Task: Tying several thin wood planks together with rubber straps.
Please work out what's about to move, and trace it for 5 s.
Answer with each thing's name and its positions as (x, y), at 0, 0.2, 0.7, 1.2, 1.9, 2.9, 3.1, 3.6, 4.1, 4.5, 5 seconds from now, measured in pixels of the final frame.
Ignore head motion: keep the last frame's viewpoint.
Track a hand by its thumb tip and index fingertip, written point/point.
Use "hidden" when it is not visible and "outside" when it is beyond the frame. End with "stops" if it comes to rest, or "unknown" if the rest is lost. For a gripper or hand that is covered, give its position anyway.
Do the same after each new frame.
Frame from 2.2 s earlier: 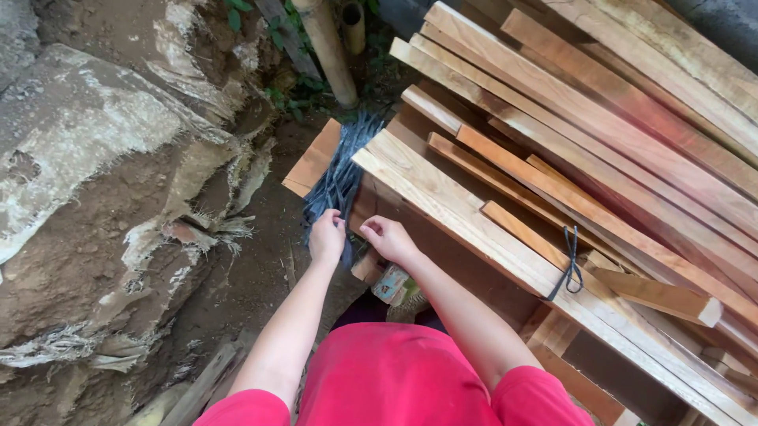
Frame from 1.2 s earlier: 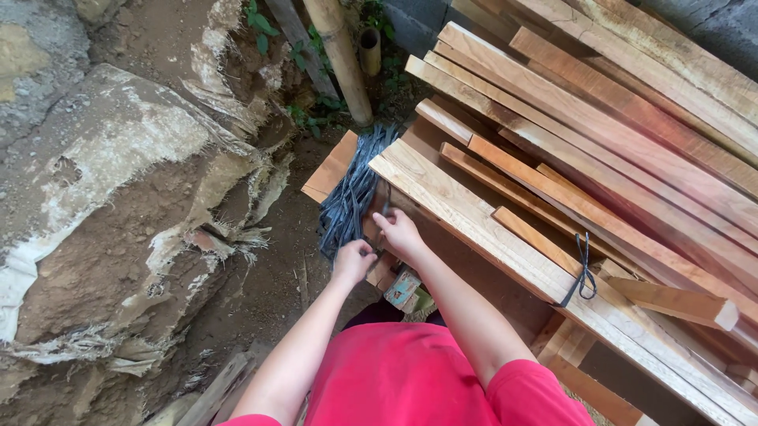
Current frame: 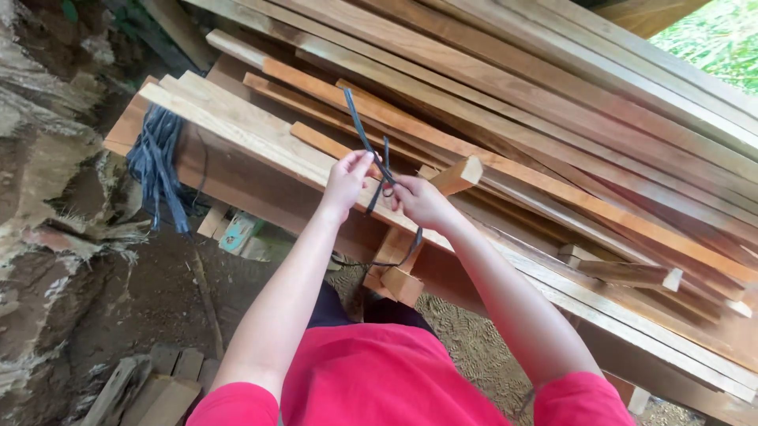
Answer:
black rubber strap: (403, 201) (441, 220) (487, 243) (543, 253) (482, 297) (516, 239) (515, 245) (538, 245) (545, 255) (551, 253) (543, 296)
left hand: (371, 156)/(376, 155) (400, 169)/(405, 168) (463, 193)/(462, 190) (548, 213)/(540, 207) (510, 232)/(497, 224) (536, 248)/(512, 247) (527, 252)/(514, 253) (576, 233)/(564, 240) (555, 253)/(546, 256) (562, 249)/(552, 252) (582, 242)/(577, 249)
right hand: (399, 188)/(388, 197) (438, 209)/(424, 205) (491, 247)/(474, 235) (547, 258)/(532, 242) (496, 304)/(489, 312) (501, 292)/(492, 291) (494, 292)/(488, 288) (501, 303)/(494, 309) (538, 290)/(525, 294) (537, 289)/(524, 293) (533, 305)/(523, 315)

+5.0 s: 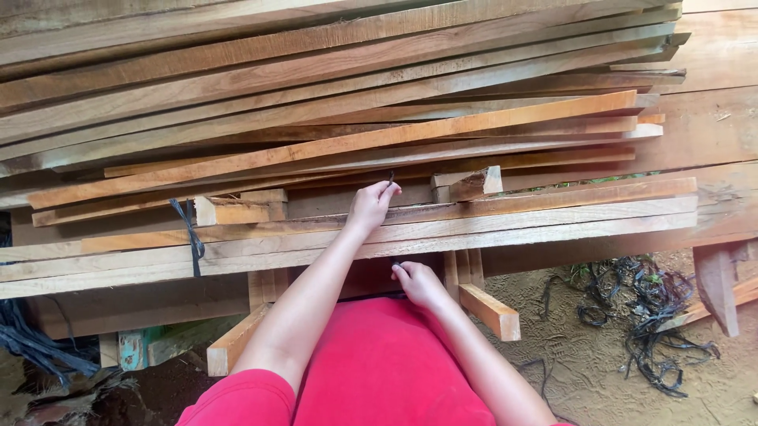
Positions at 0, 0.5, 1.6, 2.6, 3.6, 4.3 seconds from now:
black rubber strap: (394, 258) (394, 231) (388, 194) (375, 196) (383, 210) (389, 209)
left hand: (396, 187)/(401, 192) (384, 192)/(392, 204) (376, 177)/(384, 187) (370, 182)/(351, 178) (383, 203)/(382, 205) (393, 197)/(389, 205)
right hand: (396, 268)/(396, 281) (402, 202)/(391, 213) (388, 215)/(383, 217) (385, 202)/(382, 212) (382, 220)/(385, 196) (394, 221)/(386, 215)

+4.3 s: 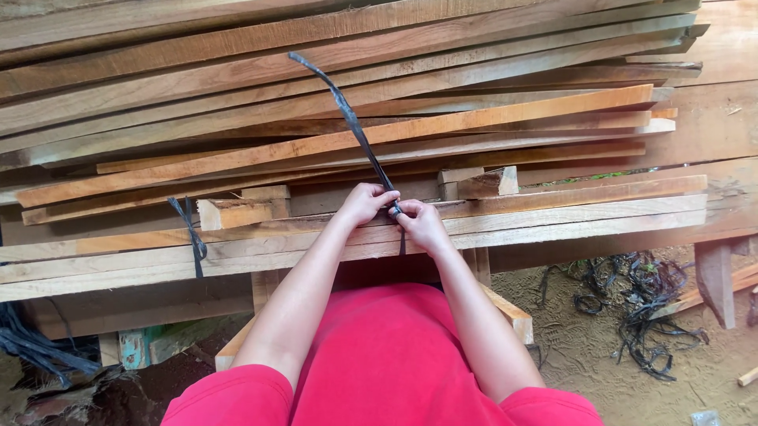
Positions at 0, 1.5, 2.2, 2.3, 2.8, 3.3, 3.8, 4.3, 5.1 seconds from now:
right hand: (399, 221)/(391, 214) (389, 236)/(392, 250) (397, 217)/(391, 236) (394, 226)/(390, 241) (395, 224)/(391, 242) (396, 178)/(388, 196) (395, 178)/(390, 193) (385, 211)/(388, 208) (391, 221)/(390, 229)

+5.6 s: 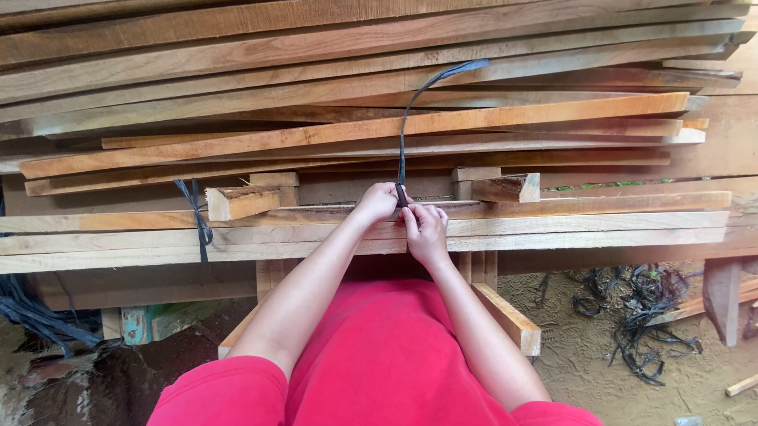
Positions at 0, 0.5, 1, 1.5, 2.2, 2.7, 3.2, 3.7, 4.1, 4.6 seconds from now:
left hand: (401, 193)/(407, 205) (408, 185)/(413, 197) (398, 201)/(400, 208) (397, 199)/(396, 203) (400, 201)/(393, 203) (407, 190)/(408, 199) (401, 189)/(403, 193) (394, 179)/(398, 185) (380, 140)/(397, 158) (401, 181)/(401, 192)
right hand: (404, 210)/(400, 216) (396, 225)/(397, 225) (398, 217)/(397, 217) (405, 206)/(403, 209) (400, 223)/(403, 218) (418, 208)/(407, 216) (397, 228)/(394, 231) (401, 193)/(405, 194) (404, 192)/(397, 197) (409, 189)/(401, 193)

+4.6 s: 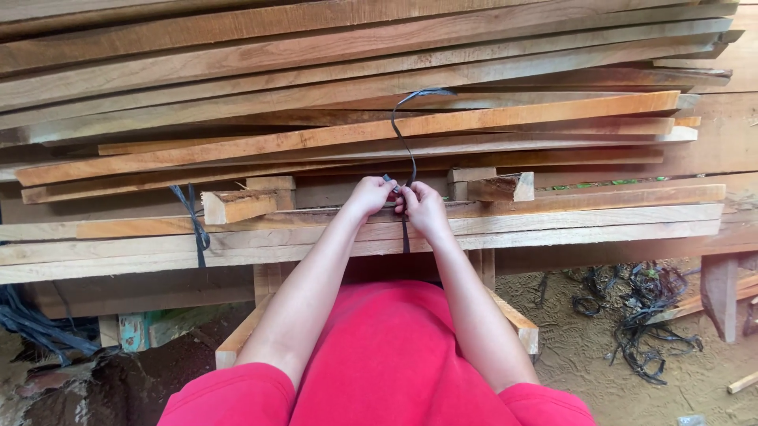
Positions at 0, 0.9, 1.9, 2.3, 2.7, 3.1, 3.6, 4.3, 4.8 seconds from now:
right hand: (406, 191)/(398, 195) (406, 188)/(398, 190) (408, 186)/(406, 187) (409, 187)/(403, 189) (403, 198)/(408, 189) (407, 201)/(401, 189) (405, 203)/(404, 200) (405, 201)/(409, 200) (405, 202)/(411, 210)

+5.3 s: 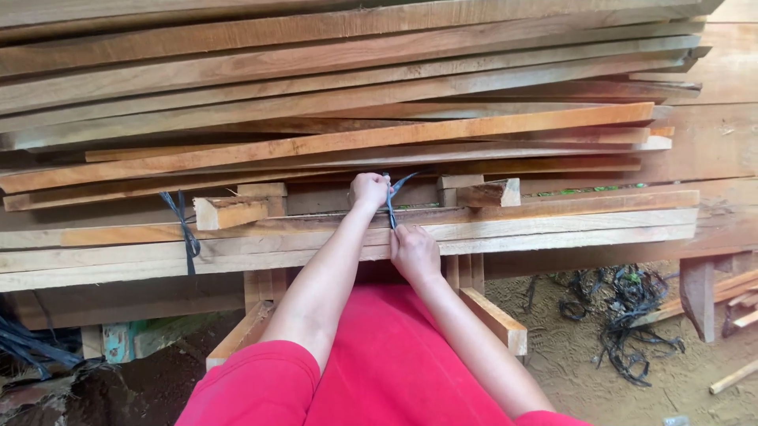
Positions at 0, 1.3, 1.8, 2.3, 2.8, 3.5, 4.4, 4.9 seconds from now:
bundle of thin pale wood planks: (304, 241) (304, 241) (304, 241) (304, 241) (304, 241) (306, 236) (292, 232) (291, 231)
left hand: (387, 181)/(391, 184) (401, 189)/(394, 187) (390, 181)/(392, 183) (374, 182)/(373, 189) (351, 228)/(339, 207) (341, 254)/(341, 203) (263, 232)/(286, 226) (252, 239)/(279, 229)
right hand: (393, 233)/(399, 242) (405, 226)/(395, 235) (400, 227)/(396, 237) (399, 224)/(414, 203) (379, 231)/(389, 207) (385, 256)/(375, 198) (329, 244)/(348, 221) (326, 237)/(349, 217)

